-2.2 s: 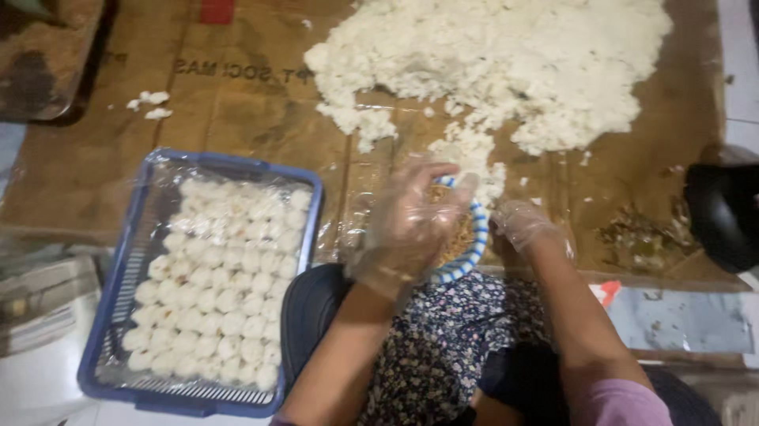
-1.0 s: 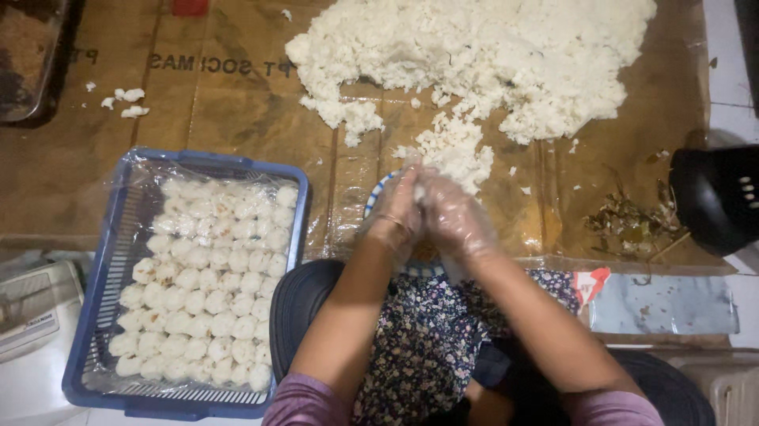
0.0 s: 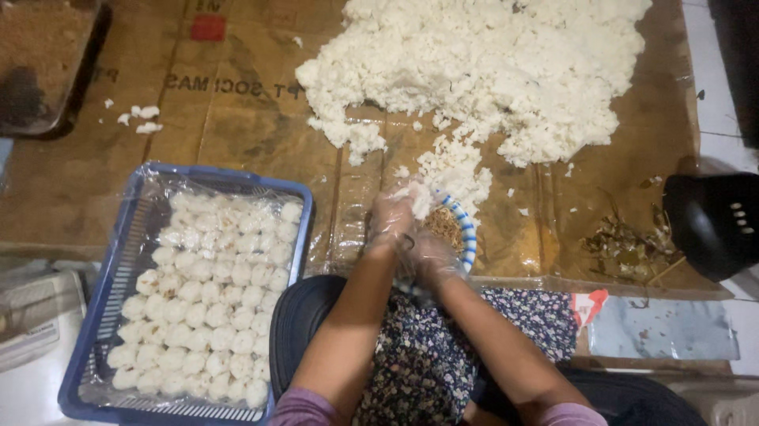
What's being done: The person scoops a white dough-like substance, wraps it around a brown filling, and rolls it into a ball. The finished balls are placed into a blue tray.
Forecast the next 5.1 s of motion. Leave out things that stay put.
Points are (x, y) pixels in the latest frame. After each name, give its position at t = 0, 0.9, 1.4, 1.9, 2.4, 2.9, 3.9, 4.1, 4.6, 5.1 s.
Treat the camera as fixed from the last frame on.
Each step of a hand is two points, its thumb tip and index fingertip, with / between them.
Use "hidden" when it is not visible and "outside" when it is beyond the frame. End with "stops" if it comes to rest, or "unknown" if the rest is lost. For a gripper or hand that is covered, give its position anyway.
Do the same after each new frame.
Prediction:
white filled rice ball: (414, 199) (417, 203) (408, 207) (423, 202) (417, 204) (414, 205) (274, 181) (185, 254) hidden hidden
left hand: (411, 198)/(410, 187) (408, 188)/(415, 185) (392, 177)/(423, 198) (413, 176)/(421, 197) (415, 174)/(421, 189) (400, 178)/(422, 201) (291, 187)/(280, 180) (208, 255)/(196, 250) (367, 194)/(338, 175) (438, 198)/(431, 198)
right hand: (394, 239)/(404, 232) (447, 222)/(443, 212) (414, 219)/(410, 194) (445, 173)/(424, 194) (414, 209)/(412, 203) (425, 213)/(418, 203) (494, 225)/(489, 211) (496, 228)/(493, 209) (477, 224)/(479, 205) (487, 244)/(486, 224)

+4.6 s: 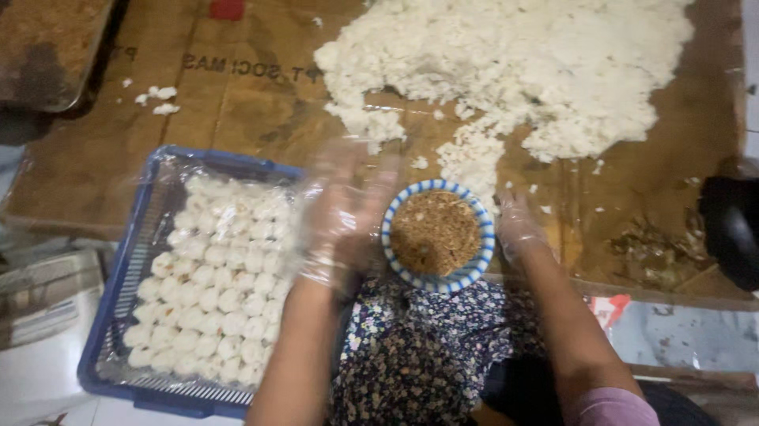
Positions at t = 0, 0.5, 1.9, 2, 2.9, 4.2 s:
white filled rice ball: hidden (450, 185) (428, 180) (436, 184) (436, 197) (430, 187)
left hand: (385, 180)/(356, 159) (457, 188)/(449, 187) (433, 182)/(434, 172) (445, 189)/(446, 183) (425, 165)/(449, 187) (419, 165)/(436, 194)
right hand: (494, 216)/(498, 196) (504, 237)/(504, 216) (449, 203)/(449, 202) (459, 199)/(461, 194) (430, 207)/(434, 182) (476, 191)/(455, 185)

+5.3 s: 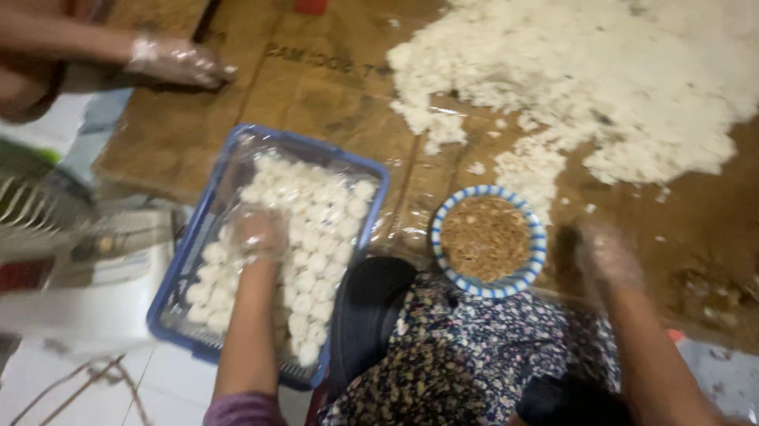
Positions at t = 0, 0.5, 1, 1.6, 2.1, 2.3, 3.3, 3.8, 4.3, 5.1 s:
white filled rice ball: hidden hidden (531, 193) (492, 192) (485, 191) (479, 183) (500, 195) (491, 199) (500, 181) (329, 152)
left hand: (287, 209)/(259, 212) (503, 184)/(495, 162) (537, 192)/(523, 190) (503, 175)/(495, 186) (482, 157)/(492, 171) (487, 170)/(481, 167) (484, 169)/(498, 174) (495, 166)/(487, 185) (491, 164)/(493, 181) (348, 152)/(346, 139)
right hand: (583, 246)/(576, 226) (537, 207)/(540, 194) (543, 225)/(542, 211) (542, 208)/(535, 204) (500, 199)/(511, 183) (466, 247)/(470, 225) (521, 208)/(519, 192) (484, 205)/(494, 172) (516, 188)/(509, 172) (555, 220)/(547, 192)

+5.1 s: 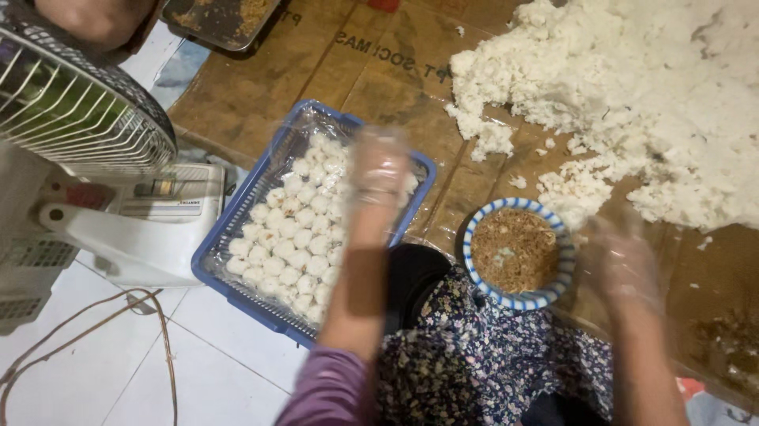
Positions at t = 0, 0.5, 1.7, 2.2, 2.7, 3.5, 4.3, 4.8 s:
white filled rice ball: (382, 144) (281, 179) hidden hidden hidden hidden hidden hidden
large clump of white rice: hidden hidden (683, 195) (683, 195) (683, 195) (683, 195) (639, 164) (664, 232)
left hand: (400, 148)/(400, 135) (298, 184)/(286, 171) (338, 272)/(327, 256) (330, 285)/(323, 268) (439, 186)/(434, 170) (492, 225)/(477, 218) (491, 228)/(478, 231) (484, 240)/(476, 232)
right hand: (594, 249)/(590, 220) (609, 300)/(615, 276) (584, 320)/(585, 313) (546, 277)/(541, 274) (539, 252)/(538, 255) (581, 228)/(573, 223) (601, 154)/(612, 156) (611, 277)/(632, 253)

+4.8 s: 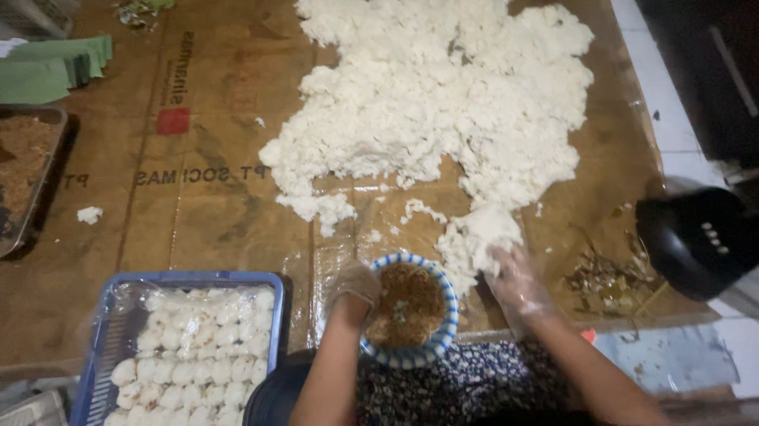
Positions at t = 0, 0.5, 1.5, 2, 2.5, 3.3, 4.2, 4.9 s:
large clump of white rice: (484, 237) (476, 238) (467, 228) (473, 224) stops
left hand: (372, 292)/(364, 286) (376, 269)/(359, 273) (398, 258)/(372, 264) (395, 261)/(377, 267) (393, 262)/(381, 266) (409, 234)/(396, 210) (388, 231)/(378, 208) (403, 235)/(401, 217)
right hand: (483, 274)/(487, 246) (479, 276)/(467, 272) (469, 191)/(476, 181) (453, 169)/(445, 161) (464, 191)/(462, 178) (419, 227)/(429, 209) (434, 209)/(420, 203) (426, 227)/(423, 222)

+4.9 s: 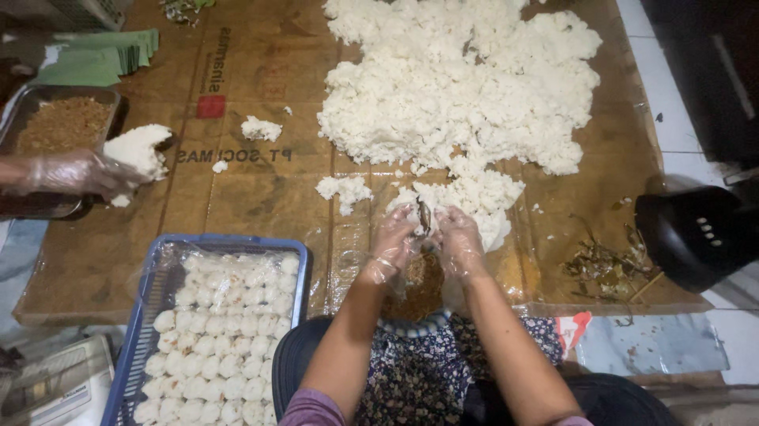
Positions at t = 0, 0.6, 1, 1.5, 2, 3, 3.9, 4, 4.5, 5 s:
handful of white rice with a dark leaf: (419, 215) (437, 226) (452, 229) (438, 228) (434, 235) (430, 240) (425, 232) (428, 228) (422, 231) (429, 226)
left hand: (416, 220)/(414, 204) (432, 217)/(436, 215) (459, 241)/(457, 218) (424, 228)/(425, 226) (423, 235)/(421, 232) (424, 238)/(426, 231) (407, 229)/(411, 228) (408, 230)/(411, 231) (414, 239)/(413, 239) (410, 231)/(412, 231)
right hand: (437, 214)/(435, 210) (449, 216)/(445, 209) (466, 219)/(463, 208) (444, 226)/(440, 208) (434, 232)/(430, 223) (431, 234)/(429, 225) (427, 239)/(420, 220) (429, 239)/(424, 220) (420, 242)/(416, 217) (432, 225)/(427, 211)

